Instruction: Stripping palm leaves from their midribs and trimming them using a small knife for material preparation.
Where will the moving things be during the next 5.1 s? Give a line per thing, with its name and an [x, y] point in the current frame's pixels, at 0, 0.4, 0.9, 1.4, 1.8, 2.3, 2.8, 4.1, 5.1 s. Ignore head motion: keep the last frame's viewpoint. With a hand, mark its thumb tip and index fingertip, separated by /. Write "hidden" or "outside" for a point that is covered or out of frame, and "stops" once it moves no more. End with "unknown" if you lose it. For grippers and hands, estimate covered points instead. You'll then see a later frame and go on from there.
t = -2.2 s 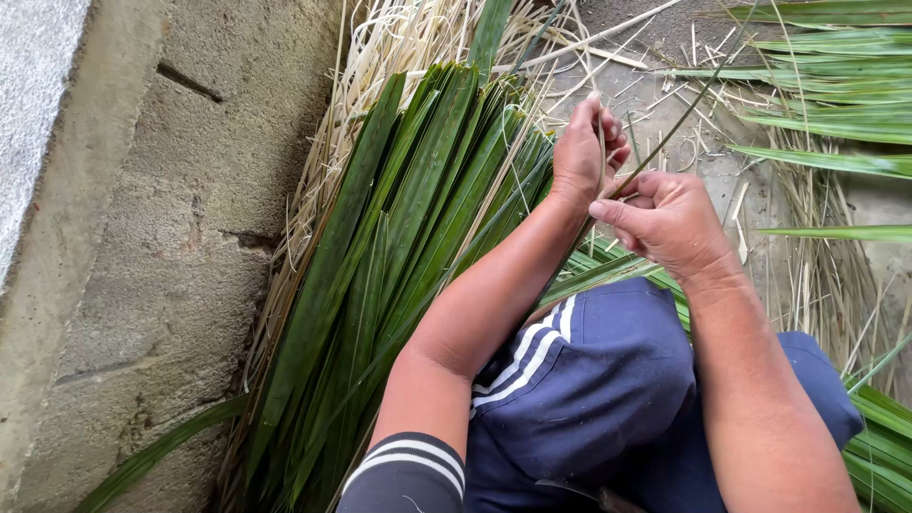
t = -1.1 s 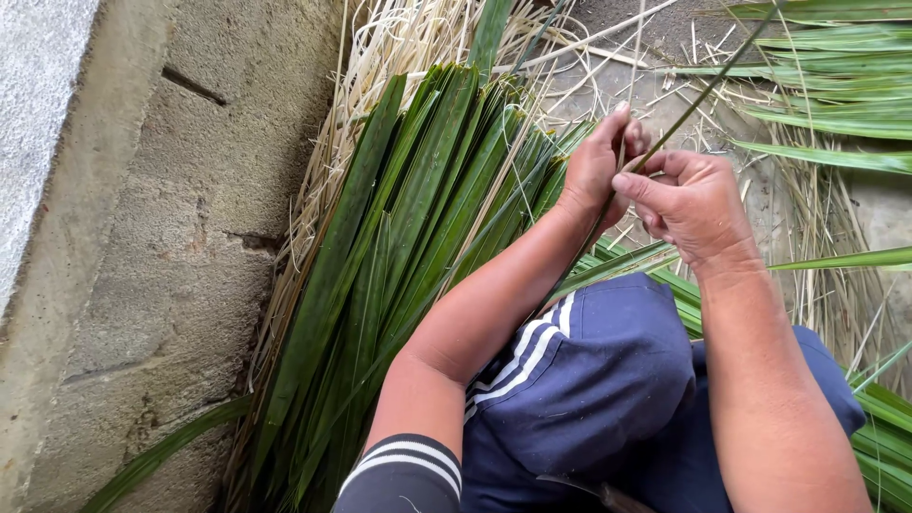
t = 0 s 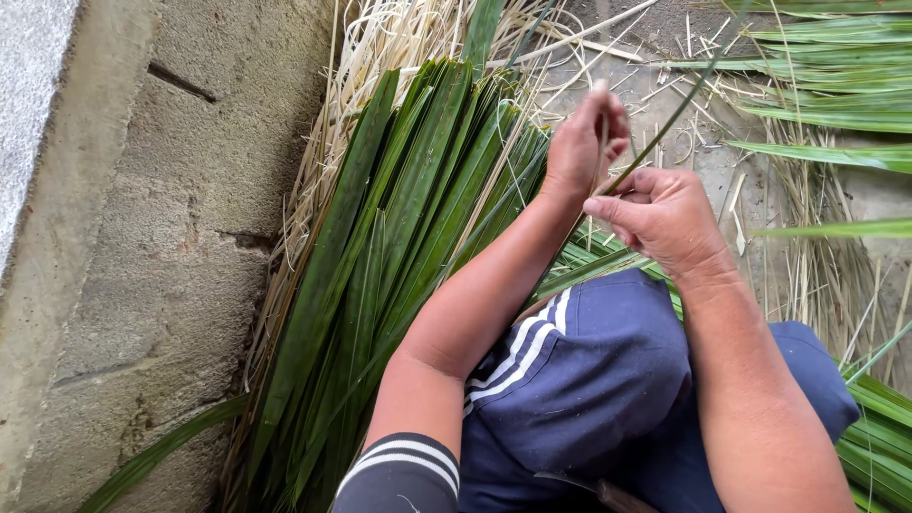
long green palm leaf with thin rib: [616, 184] [617, 182] [624, 170] [618, 184] [622, 183] [631, 169] [616, 188] [598, 186] [614, 165]
left hand: [597, 85]/[616, 115] [592, 94]/[609, 124] [608, 99]/[612, 135] [602, 84]/[613, 131] [589, 94]/[601, 132] [612, 104]/[620, 136] [604, 85]/[620, 119] [579, 79]/[604, 107] [593, 108]/[606, 133]
right hand: [596, 208]/[604, 206] [601, 203]/[608, 196] [614, 190]/[619, 180] [598, 205]/[607, 203] [608, 203]/[615, 196] [620, 186]/[624, 174] [596, 211]/[599, 204] [578, 203]/[587, 197] [604, 187]/[611, 183]

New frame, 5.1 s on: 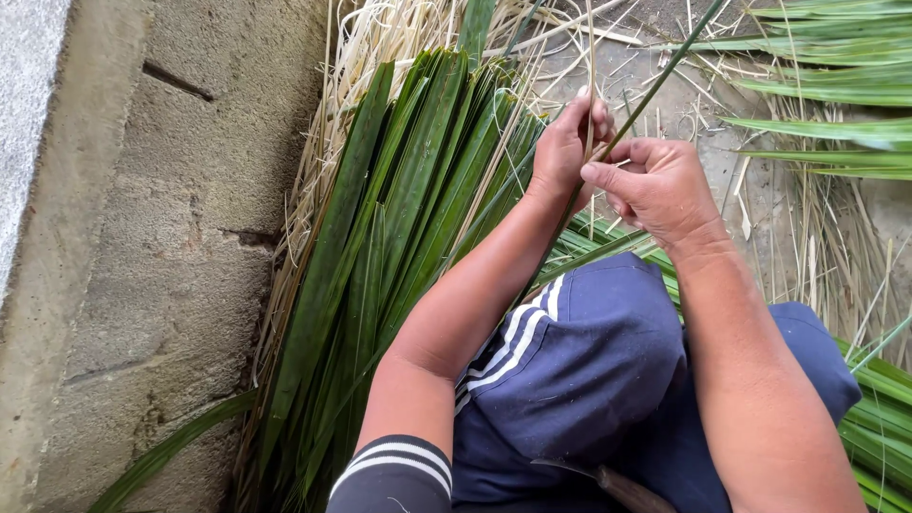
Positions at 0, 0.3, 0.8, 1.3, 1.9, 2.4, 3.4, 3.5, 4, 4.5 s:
long green palm leaf with thin rib: [604, 154] [586, 184] [600, 159] [581, 184] [581, 182] [606, 151] [583, 177] [585, 172] [583, 179] [591, 164]
pale peeled leaf strip: [591, 117] [569, 123] [589, 120] [569, 122] [562, 126] [595, 120] [568, 123] [582, 119] [565, 124] [569, 128]
left hand: [582, 97]/[596, 122] [554, 87]/[573, 105] [579, 93]/[595, 120] [561, 75]/[575, 96] [548, 87]/[555, 107] [587, 94]/[597, 119] [555, 80]/[565, 97] [570, 72]/[587, 103] [551, 84]/[559, 97] [562, 107]/[573, 131]
right hand: [594, 176]/[601, 172] [573, 209]/[581, 203] [585, 173]/[596, 163] [560, 205]/[569, 193] [569, 206]/[574, 198] [600, 168]/[608, 160] [570, 198]/[573, 193] [571, 193]/[571, 180] [570, 201]/[573, 196] [578, 175]/[585, 172]

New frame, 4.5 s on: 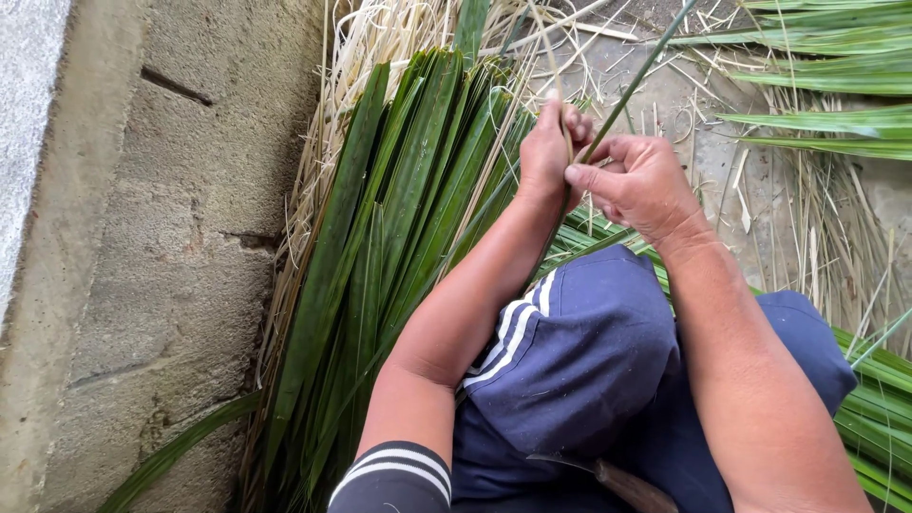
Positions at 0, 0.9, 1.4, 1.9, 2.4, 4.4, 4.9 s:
long green palm leaf with thin rib: [584, 157] [587, 156] [575, 168] [568, 188] [573, 165] hidden hidden
pale peeled leaf strip: [563, 121] [577, 114] [559, 123] [534, 132] [549, 130] [265, 161] [244, 184]
left hand: [555, 99]/[566, 124] [573, 84]/[593, 129] [554, 87]/[573, 112] [517, 107]/[534, 129] [538, 138]/[560, 160] [256, 247]/[257, 255] [212, 286]/[195, 287]
right hand: [571, 168]/[578, 165] [574, 177]/[570, 159] [561, 193]/[557, 181] [551, 209]/[558, 198] [562, 179]/[568, 174] unknown

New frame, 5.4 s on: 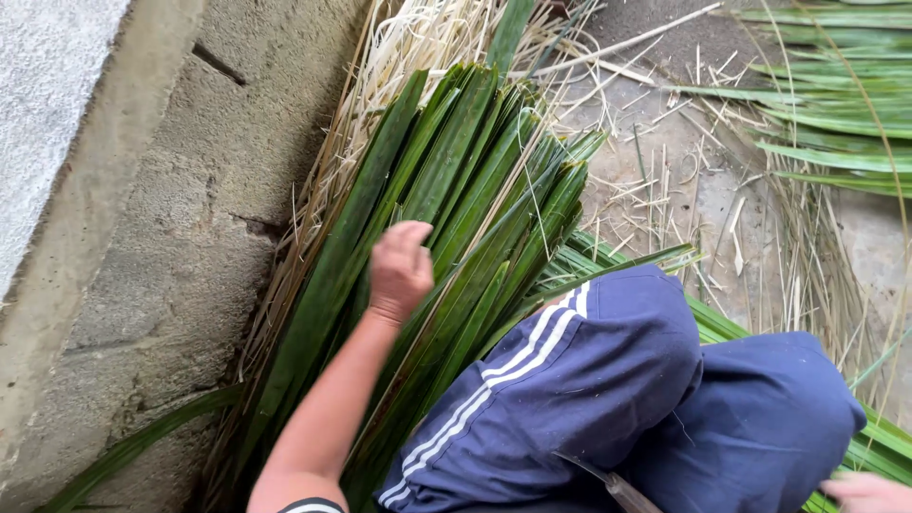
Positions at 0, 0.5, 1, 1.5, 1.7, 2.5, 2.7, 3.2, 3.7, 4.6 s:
small wooden-handled knife: [610, 482] [631, 488] [731, 287] [687, 231] [660, 228] [640, 234] [637, 236] [642, 231] [641, 236] [631, 236]
green palm leaf with tan stem end: hidden [498, 218] [527, 239] [557, 282] [590, 240] [615, 219] [613, 226] [586, 260] [570, 242] [604, 222]
left hand: [419, 249]/[429, 224] [496, 234]/[499, 229] [515, 254]/[526, 248] [546, 289]/[558, 286] [577, 256]/[587, 244] [607, 231]/[615, 226] [603, 236]/[611, 230] [565, 276]/[569, 277] [558, 251]/[571, 241] [595, 237]/[604, 227]

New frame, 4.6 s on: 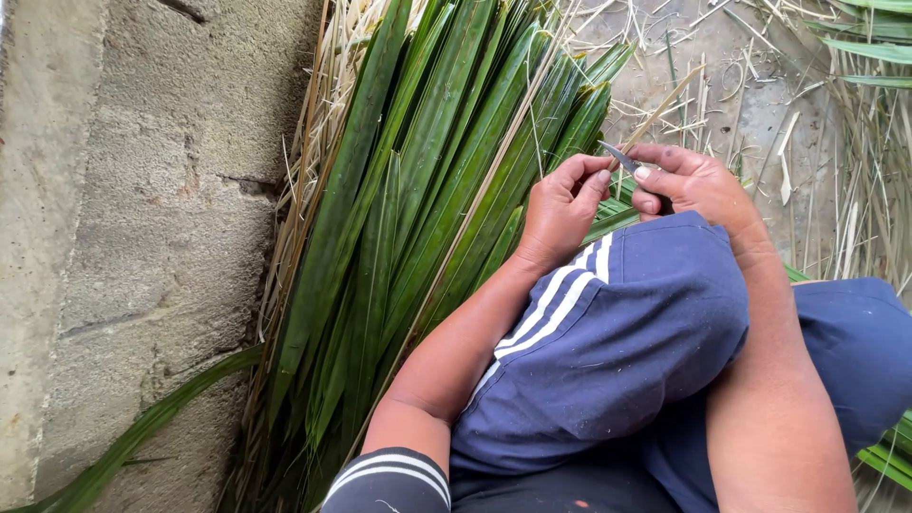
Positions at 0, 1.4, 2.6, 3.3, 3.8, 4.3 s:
small wooden-handled knife: [644, 177] [641, 178] [632, 180] [639, 178] [677, 142] [640, 165]
green palm leaf with tan stem end: [614, 162] [579, 190] [610, 178] [585, 212] [567, 181] [622, 161]
left hand: [603, 180]/[614, 168] [567, 202]/[578, 196] [601, 186]/[609, 186] [569, 229]/[575, 225] [560, 188]/[569, 188] [612, 172]/[619, 164]
right hand: [645, 177]/[632, 156] [642, 181]/[629, 148] [635, 183]/[627, 169] [643, 179]/[634, 168] [677, 145]/[673, 123] [643, 166]/[631, 155]

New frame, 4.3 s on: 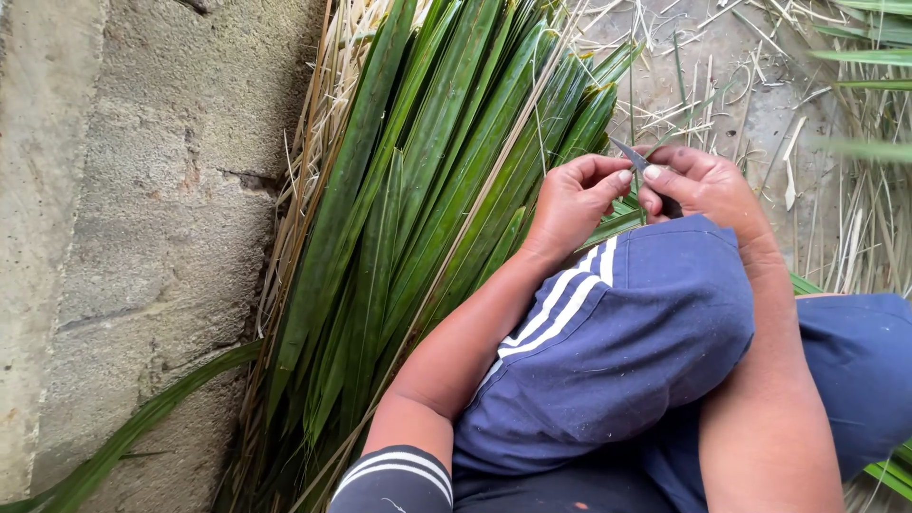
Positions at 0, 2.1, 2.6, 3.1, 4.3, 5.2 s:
small wooden-handled knife: [651, 174] hidden hidden hidden [652, 150] [662, 151]
green palm leaf with tan stem end: [633, 170] [512, 186] [509, 181] [548, 143] [618, 140] [592, 197]
left hand: [623, 180]/[630, 172] [507, 199]/[514, 193] [501, 193]/[506, 187] [546, 164]/[558, 136] [598, 148]/[612, 141] [579, 202]/[591, 196]

